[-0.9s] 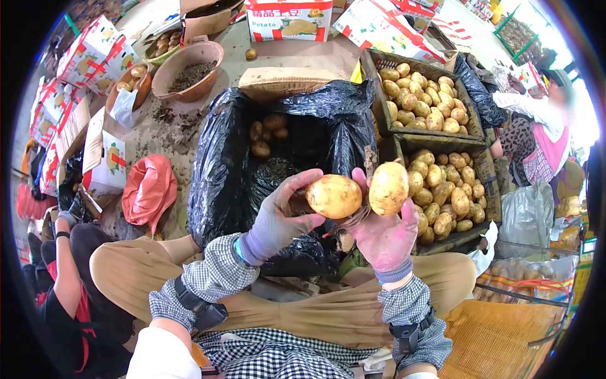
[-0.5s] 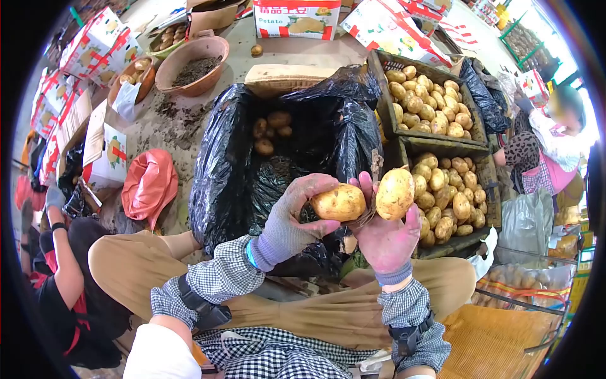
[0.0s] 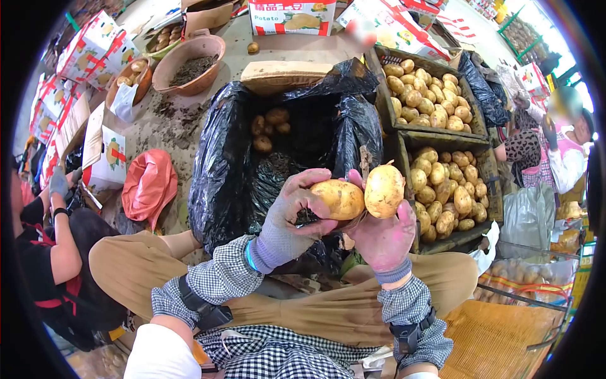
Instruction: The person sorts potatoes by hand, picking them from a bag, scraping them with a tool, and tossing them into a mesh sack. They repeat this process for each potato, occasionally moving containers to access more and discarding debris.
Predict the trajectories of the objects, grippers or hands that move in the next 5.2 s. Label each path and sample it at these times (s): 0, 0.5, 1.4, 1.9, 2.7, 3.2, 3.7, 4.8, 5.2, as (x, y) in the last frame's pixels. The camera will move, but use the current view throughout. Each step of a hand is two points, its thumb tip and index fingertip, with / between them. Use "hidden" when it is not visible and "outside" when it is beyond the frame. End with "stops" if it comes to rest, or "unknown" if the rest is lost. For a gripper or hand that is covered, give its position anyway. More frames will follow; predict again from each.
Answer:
oval yellow potato: (384, 190) (495, 242) hidden hidden hidden hidden hidden hidden hidden
oval yellow potato: (338, 199) (451, 241) hidden hidden hidden hidden hidden hidden hidden
metal scraper with red cord: (365, 171) (483, 202) (424, 188) (401, 183) (398, 172) (352, 223) (384, 175) (351, 182) (346, 242)
large yellow potato: (276, 116) (276, 116) (276, 116) (276, 116) (297, 162) (347, 191) (340, 192) (321, 188) (356, 201)
left hand: (333, 225)/(330, 206) (342, 199)/(329, 140) (272, 140)/(273, 122) (280, 132)/(273, 124) (303, 164)/(290, 153) (347, 218)/(342, 166) (334, 222)/(325, 158) (326, 220)/(310, 164) (345, 235)/(350, 166)
right hand: (409, 201)/(371, 170) (513, 260)/(490, 215) unknown

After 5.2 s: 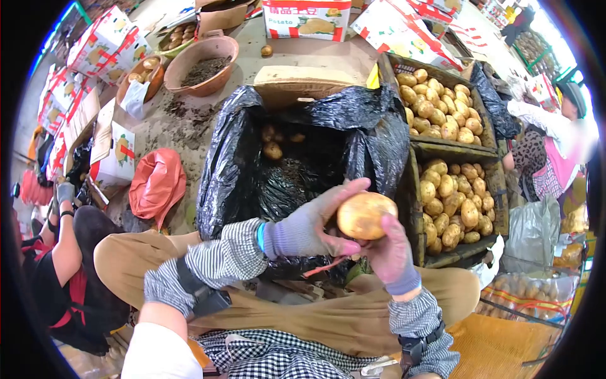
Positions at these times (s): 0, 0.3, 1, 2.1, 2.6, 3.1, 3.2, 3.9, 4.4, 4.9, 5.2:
metal scraper with red cord: (354, 254) (400, 228) (375, 200) hidden hidden hidden (413, 183) (403, 183) (370, 191) (374, 175) (359, 175)
large yellow potato: (366, 215) (418, 203) (398, 189) hidden hidden hidden hidden hidden hidden hidden hidden
round yellow potato: (273, 151) (285, 153) (325, 162) hidden hidden hidden hidden hidden hidden hidden hidden
small muddy potato: (268, 134) (268, 134) (268, 134) (268, 134) (268, 134) (268, 134) (268, 134) (302, 151) (346, 165) (374, 184) (369, 187)
left hand: (354, 247)/(363, 180) (287, 173)/(292, 163) (334, 143)/(326, 166) (356, 153)/(354, 139) (310, 177)/(313, 167) (289, 150)/(292, 150) (306, 183)/(304, 175) (303, 154)/(301, 157) (337, 196)/(346, 164) (343, 225)/(352, 177) (337, 207)/(349, 179)
right hand: (389, 215)/(369, 203) (446, 204)/(418, 199) (419, 200)/(397, 185) unknown

